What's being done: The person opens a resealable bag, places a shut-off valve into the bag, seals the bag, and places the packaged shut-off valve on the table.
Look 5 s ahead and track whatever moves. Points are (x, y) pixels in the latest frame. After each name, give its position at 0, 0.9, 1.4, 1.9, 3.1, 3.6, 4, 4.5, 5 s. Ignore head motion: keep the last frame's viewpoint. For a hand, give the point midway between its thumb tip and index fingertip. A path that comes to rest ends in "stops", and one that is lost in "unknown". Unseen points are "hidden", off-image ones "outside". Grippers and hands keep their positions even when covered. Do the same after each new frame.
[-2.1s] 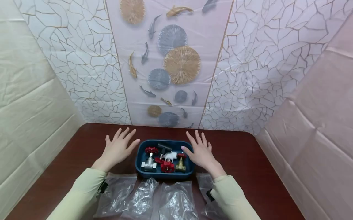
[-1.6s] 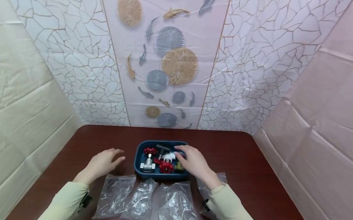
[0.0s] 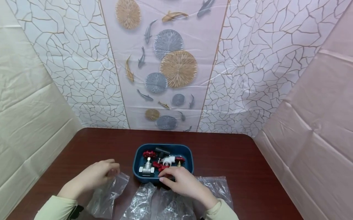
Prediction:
clear resealable plastic bag: (108, 194) (145, 181) (150, 181) (145, 170) (148, 158) (145, 159) (144, 159) (142, 161) (136, 163)
left hand: (121, 174) (154, 169) (157, 174) (155, 172) (142, 159) (135, 157) (133, 159) (134, 157) (130, 158)
right hand: (163, 177) (155, 166) (157, 170) (158, 168) (164, 162) (164, 163) (163, 164) (159, 164) (169, 150)

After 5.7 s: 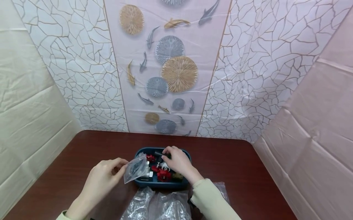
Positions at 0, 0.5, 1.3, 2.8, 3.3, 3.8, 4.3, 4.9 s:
clear resealable plastic bag: (136, 168) (138, 168) (138, 168) (138, 170) (139, 171) (138, 173) (133, 177) (135, 178)
black shut-off valve with red handwheel: (158, 161) (158, 159) (158, 161) (168, 155) (173, 156) (156, 160) (146, 171) (145, 175)
left hand: (131, 165) (133, 165) (135, 166) (136, 166) (138, 166) stops
right hand: (166, 155) (162, 155) (161, 157) (171, 153) (175, 153) (159, 156) (149, 166) (149, 171)

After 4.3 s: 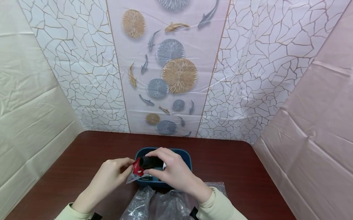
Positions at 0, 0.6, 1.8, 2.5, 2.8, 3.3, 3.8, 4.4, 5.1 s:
clear resealable plastic bag: (134, 175) (136, 176) (141, 176) (141, 176) (144, 177) (148, 177) (151, 177) (152, 177) (148, 177)
black shut-off valve with red handwheel: (147, 164) (146, 169) (150, 171) (151, 173) (153, 174) (153, 177) (155, 175) (155, 174) (150, 174)
left hand: (139, 165) (140, 164) (148, 164) (151, 163) (153, 163) (152, 164) (155, 164) (156, 163) (154, 160)
right hand: (149, 164) (150, 168) (153, 170) (153, 172) (155, 172) (160, 174) (161, 170) (161, 171) (162, 168)

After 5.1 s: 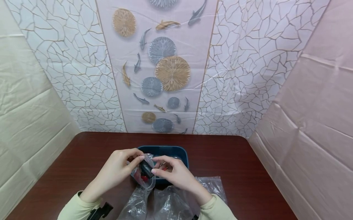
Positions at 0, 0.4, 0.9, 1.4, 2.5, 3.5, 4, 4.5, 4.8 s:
clear resealable plastic bag: (143, 173) (144, 178) (145, 175) (150, 178) (115, 174) (117, 182) stops
black shut-off valve with red handwheel: (146, 170) (144, 174) (145, 176) (151, 181) (115, 178) (118, 182) stops
left hand: (149, 156) (150, 157) (145, 155) (144, 161) (104, 175) (107, 180) (107, 179) (103, 177) (103, 180)
right hand: (156, 164) (153, 170) (157, 163) (159, 163) (130, 157) (131, 170) (133, 169) (134, 173) (137, 171)

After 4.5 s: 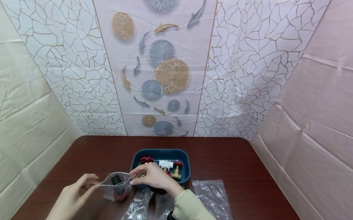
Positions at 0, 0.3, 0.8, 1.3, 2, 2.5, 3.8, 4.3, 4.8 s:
left hand: (103, 182) (103, 185) (104, 185) (108, 185) stops
right hand: (135, 177) (137, 175) (138, 175) (139, 173) (137, 176) (137, 175) (114, 184) stops

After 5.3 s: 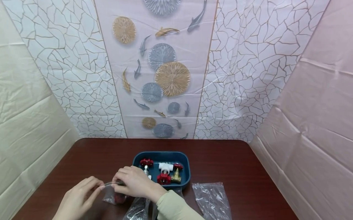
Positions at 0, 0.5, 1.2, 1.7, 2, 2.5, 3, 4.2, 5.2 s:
left hand: (110, 186) (109, 185) (108, 185) (107, 185) (106, 185) (105, 184) (105, 184) (106, 183) (103, 183)
right hand: (118, 182) (122, 181) (126, 181) (130, 179) (132, 178) (136, 176) (135, 177) (134, 179) (138, 175)

